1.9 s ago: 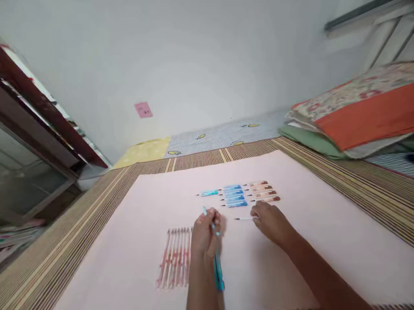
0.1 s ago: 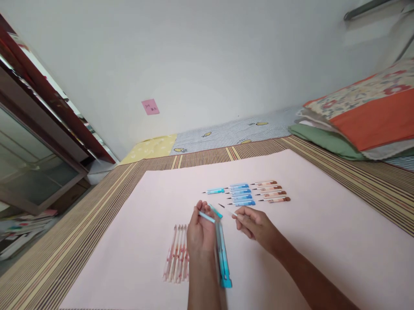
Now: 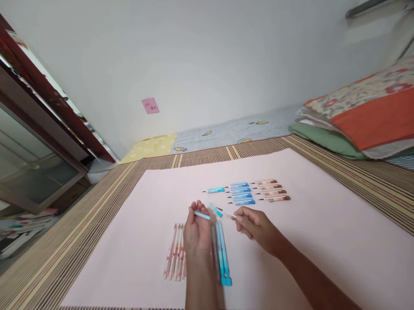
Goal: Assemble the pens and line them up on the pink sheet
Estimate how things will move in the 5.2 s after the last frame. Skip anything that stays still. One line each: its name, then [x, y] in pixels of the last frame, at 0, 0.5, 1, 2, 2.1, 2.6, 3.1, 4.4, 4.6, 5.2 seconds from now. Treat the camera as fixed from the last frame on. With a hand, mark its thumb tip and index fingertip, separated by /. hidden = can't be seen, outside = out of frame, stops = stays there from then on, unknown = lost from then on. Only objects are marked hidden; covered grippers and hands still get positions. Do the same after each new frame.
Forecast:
light blue pen front barrel: [202, 215] [205, 215] [210, 212] [229, 209] [229, 209] [211, 202] [199, 202] [220, 213] [221, 214] [225, 212]
white pen refill: [230, 215] [229, 223] [234, 219] [239, 208] [239, 206] [218, 193] [202, 191] hidden hidden hidden
turquoise pen rear barrel: [216, 211] [216, 211] [216, 211] [216, 211] [216, 211] [216, 211] [213, 208] [261, 205] [257, 208] [264, 206]
left hand: [193, 208]/[194, 204] [195, 208]/[196, 207] [198, 205]/[203, 201] [223, 203]/[228, 204] [221, 204]/[226, 205] [206, 205]/[206, 202] [195, 204]/[196, 204] [227, 206]/[224, 212] [226, 206]/[222, 217] [234, 209]/[232, 211]
right hand: [236, 215]/[239, 226] [234, 223]/[238, 234] [239, 219]/[241, 227] [240, 216]/[238, 190] [239, 215]/[241, 188] [245, 205]/[242, 187] [220, 211]/[219, 210] [254, 208]/[255, 205] [251, 211]/[252, 208] [245, 211]/[243, 207]

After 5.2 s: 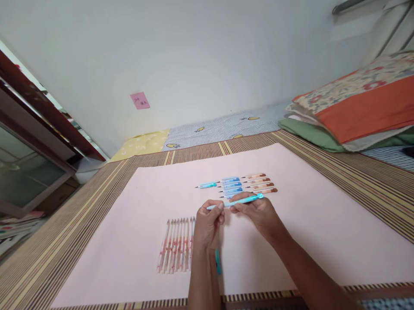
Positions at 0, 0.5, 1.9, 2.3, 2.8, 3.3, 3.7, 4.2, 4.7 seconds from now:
light blue pen front barrel: [215, 207] [221, 208] [224, 197] [224, 200] [227, 201] [231, 202] [233, 201] [224, 203] [243, 217]
white pen refill: hidden hidden [265, 200] [261, 207] [257, 193] [261, 188] [255, 190] [252, 193] [250, 195]
turquoise pen rear barrel: [249, 199] [251, 198] [328, 211] stops
left hand: [224, 203]/[222, 205] [233, 208]/[230, 204] [221, 202]/[221, 201] [222, 202]/[222, 200] [223, 202]/[224, 200] [227, 203]/[228, 201] [229, 203]/[229, 201] [227, 204]/[225, 199] [244, 210]/[249, 213]
right hand: [234, 204]/[232, 201] [237, 194]/[242, 208] [275, 197]/[267, 197] [272, 207]/[266, 209] [258, 188]/[255, 188] [263, 184]/[261, 182] [257, 186]/[256, 185] [255, 189]/[251, 190] [246, 196]/[242, 196]

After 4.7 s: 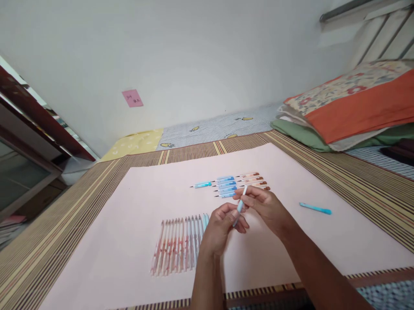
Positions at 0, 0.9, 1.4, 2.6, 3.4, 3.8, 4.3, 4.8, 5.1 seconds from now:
light blue pen front barrel: [237, 215] [242, 222] [232, 222] [220, 207] [231, 214] [227, 213] [228, 209] [231, 204] [228, 213]
white pen refill: [244, 194] [243, 202] [234, 202] [221, 198] hidden hidden hidden hidden hidden
turquoise pen rear barrel: [316, 208] [316, 208] [316, 208] [249, 193] [246, 203] [238, 198] [237, 195] [238, 192] [234, 193]
left hand: [239, 209]/[244, 212] [244, 214]/[251, 214] [235, 205]/[242, 207] [222, 199]/[228, 203] [236, 211]/[238, 215] [235, 210]/[231, 211] [235, 207]/[229, 207] [233, 205]/[232, 212] [236, 208]/[229, 202]
right hand: [241, 195]/[236, 195] [243, 192]/[243, 199] [255, 195]/[250, 191] [239, 191]/[240, 191] [238, 209]/[238, 207] [230, 206]/[232, 206] [229, 203]/[230, 205] [231, 196]/[230, 200] [228, 201]/[236, 207]

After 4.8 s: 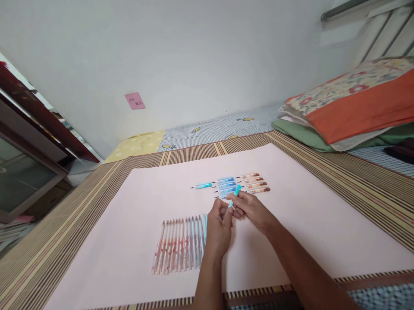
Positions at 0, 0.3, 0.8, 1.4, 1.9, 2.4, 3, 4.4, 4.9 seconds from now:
light blue pen front barrel: [230, 205] [227, 214] [228, 209] [230, 208] [227, 208] [231, 205] [217, 205] [204, 201] [205, 203]
turquoise pen rear barrel: [236, 193] [232, 194] [232, 193] [240, 190] [238, 188] [244, 185] [239, 188] [228, 203] [230, 212]
left hand: [232, 206]/[230, 212] [235, 208]/[228, 203] [233, 206]/[232, 210] [235, 208]/[234, 214] [234, 206]/[233, 213] [232, 204]/[232, 211] [224, 203]/[221, 206] [203, 199]/[204, 199] [202, 200]/[204, 201]
right hand: [229, 197]/[229, 201] [226, 202]/[235, 208] [231, 195]/[231, 202] [231, 194]/[237, 201] [232, 195]/[230, 197] [237, 192]/[234, 194] [233, 194]/[230, 194] [242, 202]/[229, 199] [244, 214]/[225, 205]

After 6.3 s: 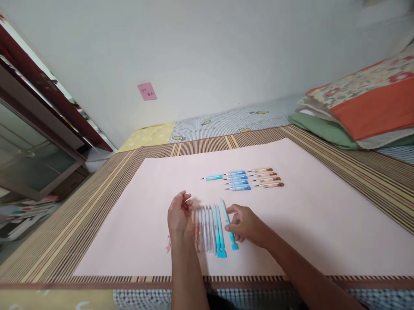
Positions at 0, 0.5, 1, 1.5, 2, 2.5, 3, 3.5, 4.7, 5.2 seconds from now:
turquoise pen rear barrel: [232, 238] [229, 244] stops
turquoise pen rear barrel: [215, 177] [215, 177] [215, 177] [215, 177] [215, 177] [210, 183] [207, 187] [218, 195] [243, 200] [243, 200]
light blue pen front barrel: [213, 176] [213, 176] [213, 176] [213, 176] [213, 176] [208, 183] [205, 186] [217, 193] [255, 197] [255, 197]
white pen refill: [204, 178] [204, 178] [204, 178] [204, 178] [204, 178] [203, 184] [202, 187] [213, 195] [232, 201] [232, 201]
right hand: [224, 228]/[224, 215] [225, 235]/[221, 210] [225, 230]/[223, 221] [229, 228]/[230, 231] [217, 175]/[213, 174] [216, 183]/[212, 182] [212, 186]/[207, 185] [226, 198]/[225, 196] [262, 198]/[263, 201] [263, 195]/[262, 200]

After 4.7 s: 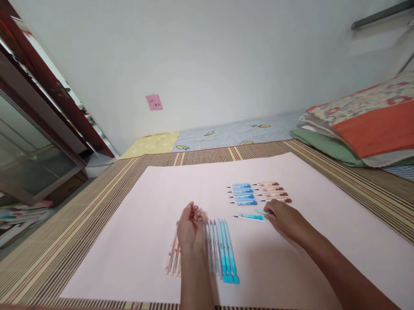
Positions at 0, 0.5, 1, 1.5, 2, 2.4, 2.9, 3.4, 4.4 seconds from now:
turquoise pen rear barrel: [253, 217] [253, 217] [253, 217] [253, 217] [253, 217] [253, 217] [253, 217] [252, 216] [243, 209]
light blue pen front barrel: [261, 213] [262, 213] [272, 216] stops
left hand: [193, 203]/[192, 204] [193, 204]/[193, 204] [192, 204]/[192, 203] [216, 200]/[215, 202] [243, 210]/[241, 215] [245, 211]/[242, 210] [243, 207]/[238, 209] [224, 204]/[220, 205] [226, 204]/[223, 205]
right hand: [270, 214]/[271, 218] [271, 211]/[270, 216] [207, 207]/[205, 211] [254, 207]/[253, 209] [244, 213]/[241, 214] [247, 210]/[244, 209] [251, 207]/[250, 208] [259, 215]/[255, 219] [242, 211]/[243, 210]

